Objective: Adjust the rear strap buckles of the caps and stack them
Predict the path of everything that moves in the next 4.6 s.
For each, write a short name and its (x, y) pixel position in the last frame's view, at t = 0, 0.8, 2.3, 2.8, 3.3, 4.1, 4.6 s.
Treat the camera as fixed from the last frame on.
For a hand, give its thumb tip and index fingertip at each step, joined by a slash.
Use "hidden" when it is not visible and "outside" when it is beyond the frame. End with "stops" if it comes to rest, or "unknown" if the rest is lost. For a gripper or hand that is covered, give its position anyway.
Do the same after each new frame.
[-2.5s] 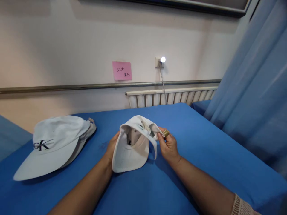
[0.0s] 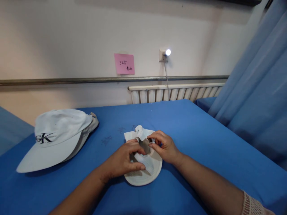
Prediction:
left hand: (147, 169)/(146, 158) (141, 146)/(141, 144) (143, 146)/(140, 150) (144, 146)/(140, 148) (145, 144)/(144, 143) (146, 148)/(145, 146) (146, 148)/(144, 150)
right hand: (150, 145)/(147, 140) (150, 151)/(150, 147) (149, 152)/(150, 152) (149, 149)/(148, 147) (153, 141)/(152, 138) (152, 144)/(151, 140) (151, 147)/(150, 142)

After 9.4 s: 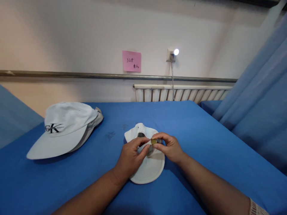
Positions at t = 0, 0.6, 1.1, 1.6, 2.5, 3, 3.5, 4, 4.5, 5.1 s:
left hand: (148, 145)/(150, 142) (149, 146)/(151, 145) (150, 147)/(151, 145) (149, 146)/(151, 141) (148, 144)/(149, 143) (147, 143)/(148, 143) (148, 145)/(149, 143) (149, 147)/(151, 147) stops

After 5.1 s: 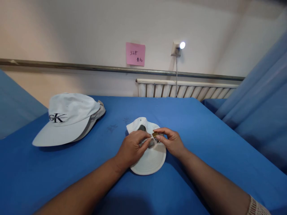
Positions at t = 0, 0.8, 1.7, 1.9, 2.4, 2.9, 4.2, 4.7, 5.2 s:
left hand: (149, 140)/(151, 140) (149, 140)/(149, 140) (151, 141)/(151, 141) (150, 140)/(150, 136) (151, 140)/(151, 141) (148, 138)/(149, 138) (154, 141)/(154, 137) (150, 139)/(150, 136) (149, 138)/(149, 134)
right hand: (156, 137)/(154, 132) (155, 138)/(153, 133) (155, 138)/(154, 133) (157, 136)/(156, 131) (155, 138)/(153, 133) (156, 137)/(157, 132) (155, 140)/(155, 139) (160, 134)/(160, 134) (160, 132)/(161, 131)

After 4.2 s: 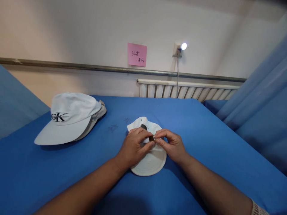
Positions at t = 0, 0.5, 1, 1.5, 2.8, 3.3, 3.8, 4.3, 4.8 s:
left hand: (154, 142)/(154, 138) (151, 140)/(150, 137) (150, 138)/(150, 135) (149, 138)/(150, 135) (148, 137)/(150, 131) (148, 137)/(150, 133) (149, 137)/(151, 133) (149, 139)/(151, 137) (150, 139)/(152, 137)
right hand: (156, 141)/(155, 140) (160, 134)/(161, 135) (161, 133)/(161, 132) (163, 130)/(165, 131) (156, 138)/(152, 133) (155, 138)/(151, 132) (156, 137)/(152, 133) (156, 137)/(150, 135) (155, 138)/(152, 136)

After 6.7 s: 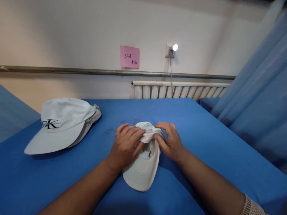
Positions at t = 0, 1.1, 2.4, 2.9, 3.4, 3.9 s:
left hand: (143, 139)/(146, 133) (143, 141)/(147, 140) (149, 140)/(150, 138) (146, 135)/(141, 140) (146, 136)/(143, 133) (144, 140)/(147, 139)
right hand: (155, 137)/(156, 129) (154, 142)/(151, 140) (156, 140)/(154, 145) stops

